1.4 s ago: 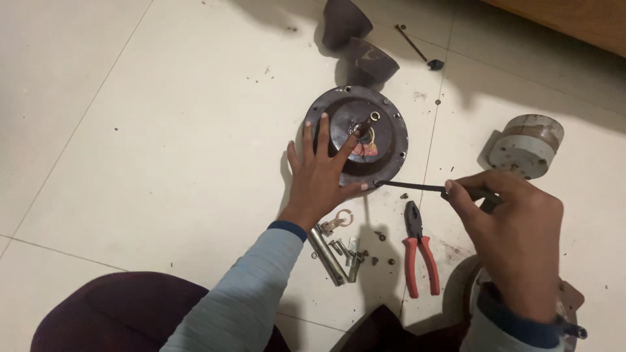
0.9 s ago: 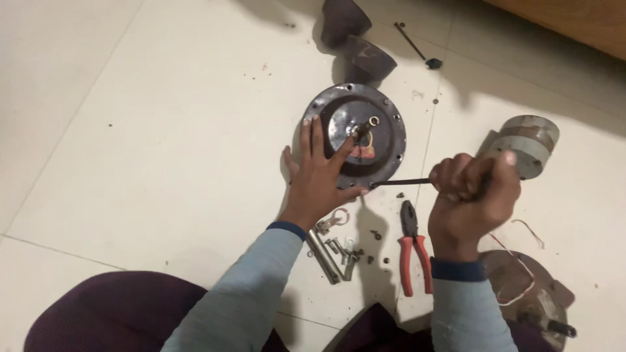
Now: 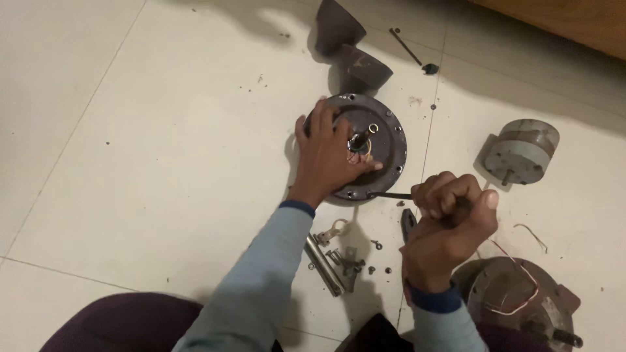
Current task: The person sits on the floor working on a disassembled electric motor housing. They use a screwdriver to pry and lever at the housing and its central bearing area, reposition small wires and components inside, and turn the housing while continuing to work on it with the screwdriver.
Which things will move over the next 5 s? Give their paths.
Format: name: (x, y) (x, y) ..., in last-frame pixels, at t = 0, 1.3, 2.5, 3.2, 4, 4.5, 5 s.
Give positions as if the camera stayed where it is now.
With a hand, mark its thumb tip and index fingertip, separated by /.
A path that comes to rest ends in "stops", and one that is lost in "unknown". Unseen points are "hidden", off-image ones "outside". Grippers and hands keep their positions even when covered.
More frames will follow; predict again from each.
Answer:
black screwdriver-like tool with loop handle: (416, 197) (416, 197) (429, 189) (413, 188) (431, 168) (431, 169) (436, 174)
left hand: (381, 167)/(347, 124) (369, 144)/(350, 110) (371, 145)/(348, 110) (370, 143)/(348, 109) (369, 139)/(346, 106) (375, 142)/(350, 108) (371, 144)/(347, 109)
right hand: (499, 192)/(448, 213) (482, 219)/(449, 230) (511, 191)/(477, 210) (481, 203)/(465, 212) (519, 148)/(468, 167) (488, 144)/(478, 168) (501, 159)/(484, 191)

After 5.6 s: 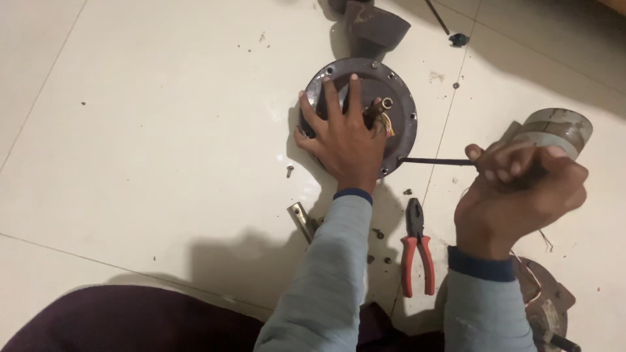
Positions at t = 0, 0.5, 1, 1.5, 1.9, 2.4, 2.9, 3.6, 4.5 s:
black screwdriver-like tool with loop handle: (471, 162) (474, 162) (469, 159) (468, 155) (469, 152) (443, 157) (478, 159) (466, 161) (419, 174)
left hand: (380, 120)/(355, 78) (381, 123)/(361, 78) (383, 121)/(360, 79) (381, 117)/(357, 77) (384, 114)/(363, 75) (388, 123)/(373, 80) (382, 117)/(362, 82) (355, 134)/(356, 129) (356, 145)/(353, 113)
right hand: (560, 159)/(528, 179) (571, 150)/(535, 174) (564, 139)/(535, 171) (560, 131)/(537, 157) (555, 122)/(550, 158) (505, 127)/(518, 162) (583, 144)/(517, 172) (528, 143)/(497, 166) (358, 155)/(361, 145)

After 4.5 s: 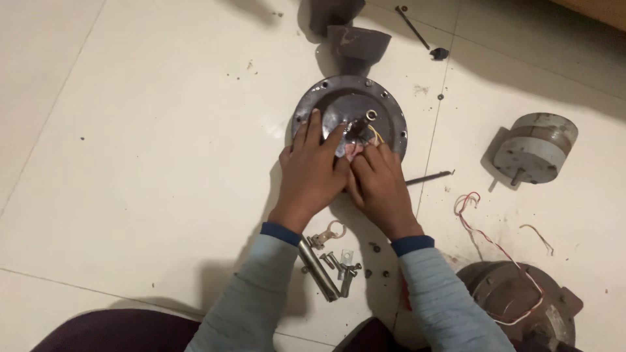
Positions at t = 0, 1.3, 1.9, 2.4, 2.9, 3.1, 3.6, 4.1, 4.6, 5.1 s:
round dark motor housing: (349, 132) (346, 134) (342, 136) (344, 137) (345, 138) (345, 137) (345, 143) stops
black screwdriver-like tool with loop handle: (411, 182) (410, 200) (516, 124) (469, 126) (448, 125) (451, 111) (453, 114) (457, 106) (437, 93) (437, 99)
left hand: (346, 157)/(341, 125) (367, 128)/(375, 101) (358, 133)/(360, 97) (360, 132)/(357, 93) (360, 132)/(355, 93) (361, 134)/(353, 91) (367, 133)/(349, 96) (360, 138)/(345, 97) (360, 133)/(346, 92) (366, 133)/(341, 96)
right hand: (349, 167)/(351, 157) (365, 235)/(368, 207) outside/(585, 120) (540, 93)/(512, 123) (496, 94)/(474, 123) (514, 68)/(479, 96) (516, 74)/(476, 109) (531, 60)/(480, 95) (510, 26)/(468, 56) (514, 49)/(464, 82)

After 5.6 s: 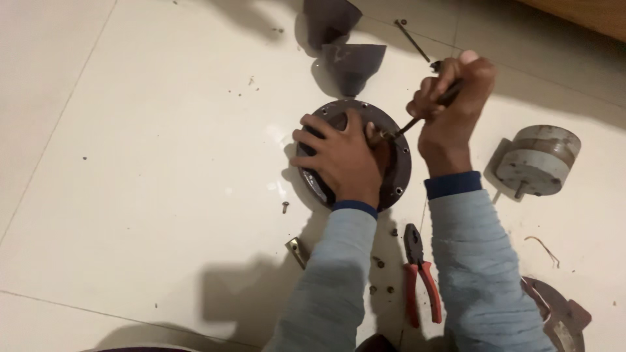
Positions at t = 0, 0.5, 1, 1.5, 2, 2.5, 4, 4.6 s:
black screwdriver-like tool with loop handle: (426, 112) (430, 119) (493, 138) (469, 115) (464, 117) (458, 112) (457, 126) (468, 94)
left hand: (364, 127)/(345, 115) (368, 125)/(348, 110) (367, 138)/(347, 108) (362, 151)/(342, 110) (362, 150)/(342, 109) (361, 138)/(343, 108) (365, 140)/(345, 109) (364, 144)/(346, 110)
right hand: (483, 58)/(449, 100) (494, 70)/(459, 116) outside/(542, 141) (572, 95)/(497, 117) (558, 89)/(490, 118) (536, 69)/(483, 102) (552, 98)/(477, 124) (507, 46)/(481, 74)

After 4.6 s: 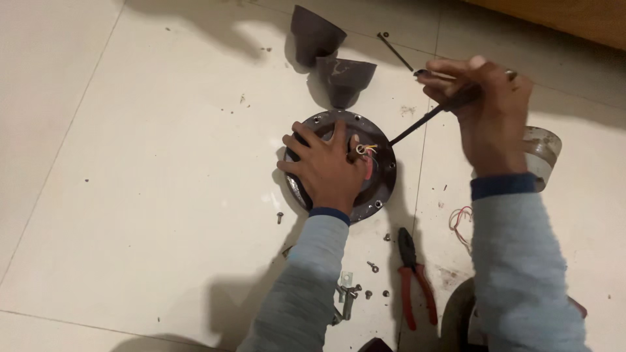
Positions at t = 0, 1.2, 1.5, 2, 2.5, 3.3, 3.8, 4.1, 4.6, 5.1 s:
black screwdriver-like tool with loop handle: (446, 105) (446, 126) (445, 127) (439, 135) (431, 126) (436, 138) (437, 117) (453, 140) (432, 149) (449, 139)
left hand: (355, 153)/(337, 122) (358, 151)/(337, 127) (355, 149)/(338, 125) (356, 152)/(338, 120) (351, 159)/(335, 119) (352, 155)/(336, 119) (354, 157)/(334, 118) (347, 157)/(334, 116) stops
right hand: (477, 60)/(457, 86) (492, 88)/(496, 121) (489, 89)/(495, 121) (471, 98)/(481, 131) (458, 75)/(449, 110) (465, 105)/(477, 132) (483, 58)/(451, 91) (507, 84)/(452, 102) (449, 104)/(437, 134) (481, 90)/(491, 114)

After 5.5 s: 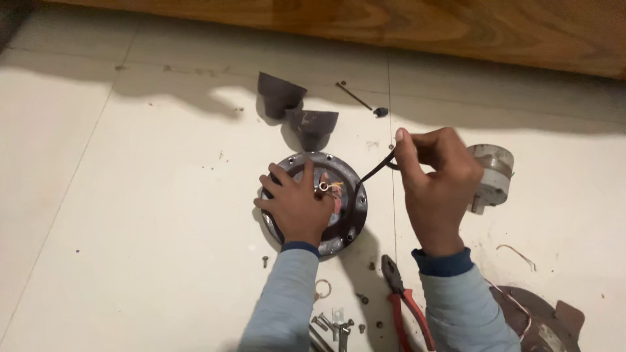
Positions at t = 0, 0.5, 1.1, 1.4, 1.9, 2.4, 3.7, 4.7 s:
black screwdriver-like tool with loop handle: (390, 157) (401, 163) (403, 158) (405, 164) (396, 163) (410, 162) (411, 152) (402, 164)
right hand: (398, 132)/(412, 149) (430, 127)/(422, 141) (437, 123)/(416, 129) (445, 129)/(432, 142) (430, 128)/(410, 144) (456, 123)/(429, 142) (452, 117)/(440, 111) (432, 128)/(426, 136)

